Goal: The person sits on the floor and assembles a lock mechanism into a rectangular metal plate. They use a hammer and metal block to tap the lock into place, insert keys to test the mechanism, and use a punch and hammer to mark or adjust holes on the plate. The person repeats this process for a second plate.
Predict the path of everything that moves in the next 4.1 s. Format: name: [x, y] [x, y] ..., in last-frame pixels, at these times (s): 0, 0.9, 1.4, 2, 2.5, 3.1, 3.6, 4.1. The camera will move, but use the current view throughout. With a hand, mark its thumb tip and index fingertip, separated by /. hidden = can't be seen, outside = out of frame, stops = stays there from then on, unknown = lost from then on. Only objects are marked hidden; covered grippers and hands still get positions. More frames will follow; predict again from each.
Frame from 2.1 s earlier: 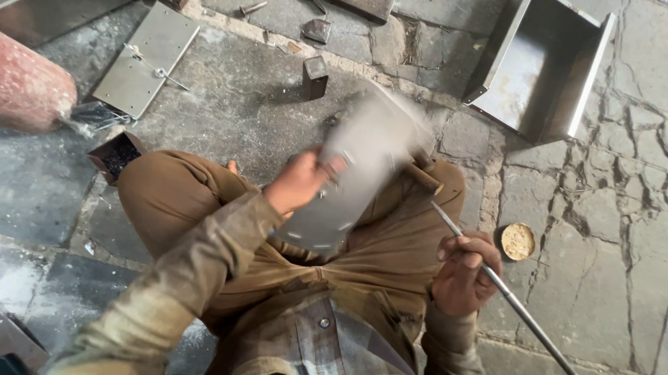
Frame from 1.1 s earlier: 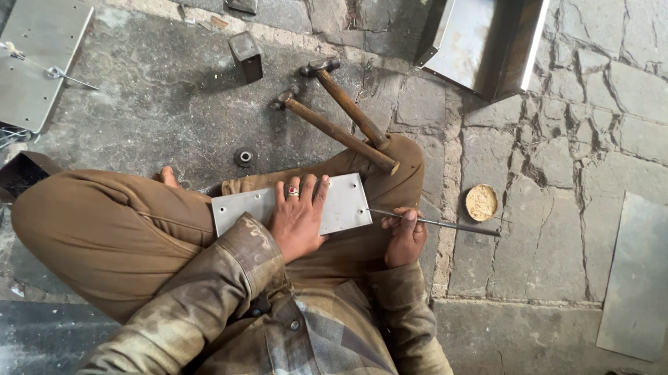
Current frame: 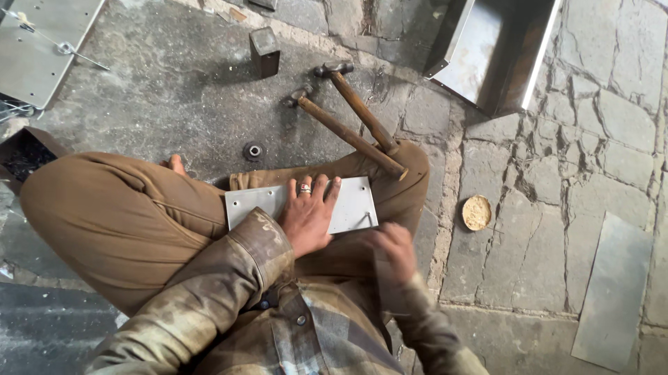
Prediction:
thin pointed metal rod: [367, 220] [436, 196] [369, 182] [369, 184] [392, 205] [394, 189] [329, 192] [348, 175]
left hand: [328, 232]/[336, 178] [327, 236]/[336, 180] [319, 232]/[334, 180] [320, 231]/[335, 181] [336, 238]/[329, 174] [315, 235]/[318, 177] [319, 227]/[320, 177] [312, 231]/[318, 179]
right hand: [368, 239]/[364, 234] [412, 188]/[397, 190] [366, 164]/[366, 170] [375, 164]/[371, 170] [380, 193]/[369, 193] [379, 186]/[367, 186] [344, 207]/[336, 203] [353, 157]/[351, 170]

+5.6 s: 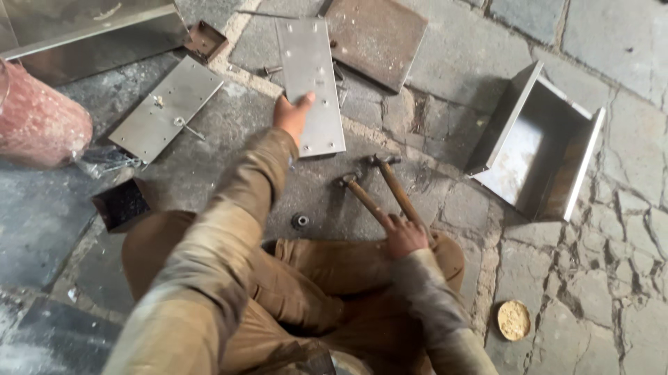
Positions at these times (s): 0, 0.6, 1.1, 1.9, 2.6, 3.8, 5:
narrow steel plate with keyhole slot: [310, 87] [318, 97] [316, 95] [324, 96] [332, 97] [326, 100] [340, 119]
ball-peen hammer with darker handle: [401, 195] [398, 191] [382, 178] [373, 163] [406, 156] [365, 181] [364, 171]
ball-peen hammer with lighter handle: [374, 208] [358, 241] stops
left hand: [314, 90]/[302, 93] [322, 98]/[308, 102] [322, 101]/[306, 107] [328, 103]/[311, 107] [334, 100]/[326, 102] [321, 82]/[325, 88] [337, 101]/[341, 111]
right hand: [383, 242]/[380, 205] [402, 219]/[402, 191] [388, 219]/[404, 186] [376, 201]/[387, 167] [402, 211]/[427, 174] [372, 222]/[381, 186] [372, 211]/[378, 177]

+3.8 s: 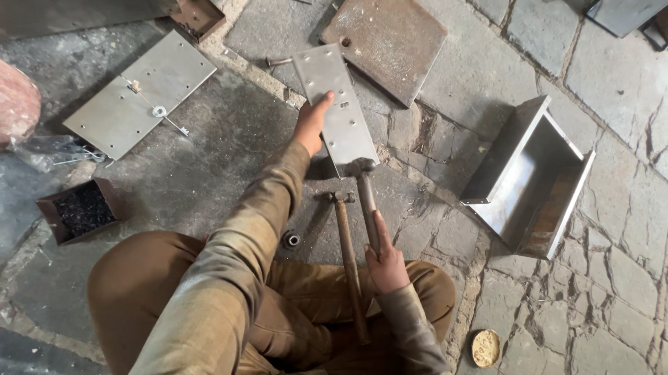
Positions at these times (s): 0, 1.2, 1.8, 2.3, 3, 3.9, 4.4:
narrow steel plate with keyhole slot: [335, 109] [347, 134] [336, 147] [338, 148] [343, 182] [347, 182] [360, 169]
ball-peen hammer with darker handle: [368, 208] [369, 198] [546, 200] [433, 190] [396, 217] [374, 202] [411, 213]
left hand: [333, 90]/[335, 95] [348, 114]/[350, 124] [339, 132]/[340, 130] [342, 130]/[344, 128] [339, 150]/[333, 156] [342, 151]/[333, 162] [348, 145]/[342, 132]
right hand: [367, 249]/[383, 213] [370, 238]/[381, 204] [457, 265]/[515, 241] [408, 236]/[445, 204] [387, 253]/[411, 217] [378, 238]/[394, 204] [391, 249]/[413, 221]

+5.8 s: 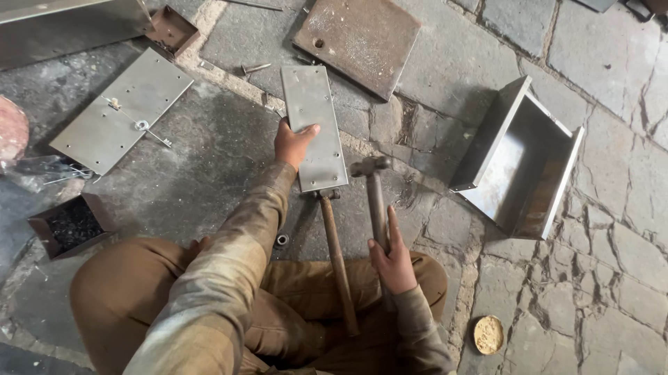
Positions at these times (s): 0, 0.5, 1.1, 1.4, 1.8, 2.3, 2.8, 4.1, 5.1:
narrow steel plate with keyhole slot: [314, 128] [315, 127] [318, 126] [319, 126] [319, 111] [319, 111] [318, 111] [334, 112] [376, 239]
ball-peen hammer with darker handle: [378, 214] [363, 188] [381, 181] [367, 184] [401, 182] [396, 184] [364, 200] [366, 196] [450, 298]
left hand: [320, 123]/[302, 114] [320, 124]/[300, 117] [322, 125]/[303, 120] [324, 121]/[306, 118] [324, 108]/[305, 105] [322, 109]/[305, 109] [324, 111]/[302, 110] [340, 110]/[322, 102] [345, 255]/[350, 223]
right hand: [371, 241]/[390, 207] [368, 215]/[378, 180] [379, 218]/[395, 184] [366, 218]/[378, 185] [397, 236]/[416, 198] [387, 229]/[409, 195] [367, 234]/[378, 199] [369, 235]/[380, 203] [355, 313]/[346, 295]

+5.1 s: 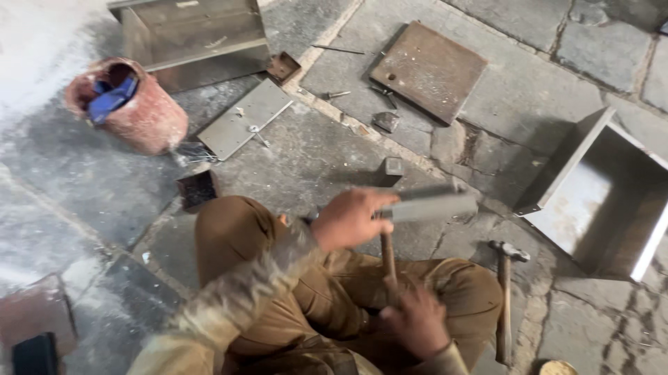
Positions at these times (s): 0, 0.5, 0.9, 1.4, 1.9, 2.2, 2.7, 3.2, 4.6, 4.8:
narrow steel plate with keyhole slot: [420, 205] [337, 296] stops
ball-peen hammer with lighter handle: [389, 269] [441, 230] [423, 232] stops
dark blue lock body: [190, 152] [190, 152] [193, 152] [302, 208] [355, 217] [365, 211] [341, 181] [353, 190] [344, 188] [350, 192]
bunch of silver keys: [204, 158] [204, 158] [207, 157] [325, 255] [353, 259] [367, 252] [387, 210] [394, 208] [354, 207] [350, 204]
small clear plastic bag: [187, 156] [187, 156] [193, 158] [304, 179] [190, 150] hidden hidden hidden hidden hidden
left hand: [393, 228]/[400, 202] [317, 276]/[328, 264] [195, 154]/[191, 138] [300, 159]/[284, 153] [344, 238]/[356, 191] [365, 206]/[368, 189] [335, 178]/[349, 153] [350, 189]/[361, 162] [344, 166]/[359, 174] [355, 173]/[357, 187]
right hand: [402, 315]/[394, 297] [488, 278]/[480, 249] [400, 252]/[395, 225] [312, 221]/[304, 181] [380, 215]/[342, 216] [389, 233]/[348, 227] [391, 229]/[386, 217] [405, 217]/[407, 208] [361, 223]/[363, 201] [351, 212]/[357, 206]

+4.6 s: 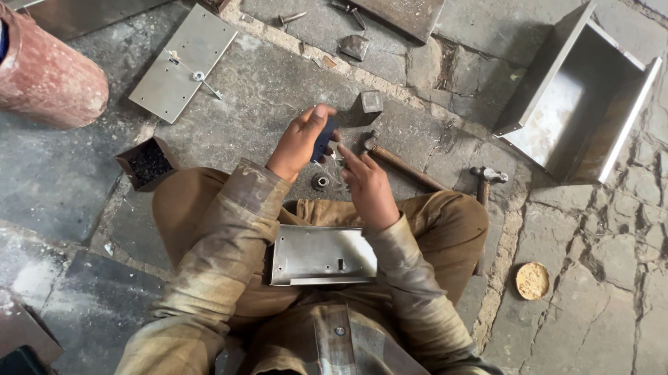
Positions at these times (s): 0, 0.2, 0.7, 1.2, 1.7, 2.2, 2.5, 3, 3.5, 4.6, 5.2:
dark blue lock body: [323, 139] [330, 142] [332, 147] [331, 132] [325, 155] [332, 153] [327, 151] [330, 126] [312, 112] [268, 333] [283, 341]
bunch of silver keys: [336, 158] [331, 155] [334, 153] [335, 159] [333, 170] [334, 170] [333, 168] [328, 163] [322, 158] [431, 231] [404, 251]
left hand: [318, 112]/[336, 118] [331, 118]/[335, 133] [335, 123]/[338, 137] [324, 114]/[341, 120] [322, 117]/[340, 144] [340, 137]/[349, 141] [337, 132]/[345, 129] [331, 130]/[352, 111] [320, 101]/[317, 82] [269, 336]/[278, 320] [394, 260]/[409, 244]
right hand: [346, 173]/[344, 149] [334, 164]/[339, 156] [332, 164]/[334, 162] [362, 155]/[353, 161] [352, 172]/[352, 168] [353, 175]/[357, 173] [354, 179]/[358, 181] [339, 183]/[347, 153] [327, 166]/[329, 182] [471, 219]/[404, 195] [425, 237]/[373, 247]

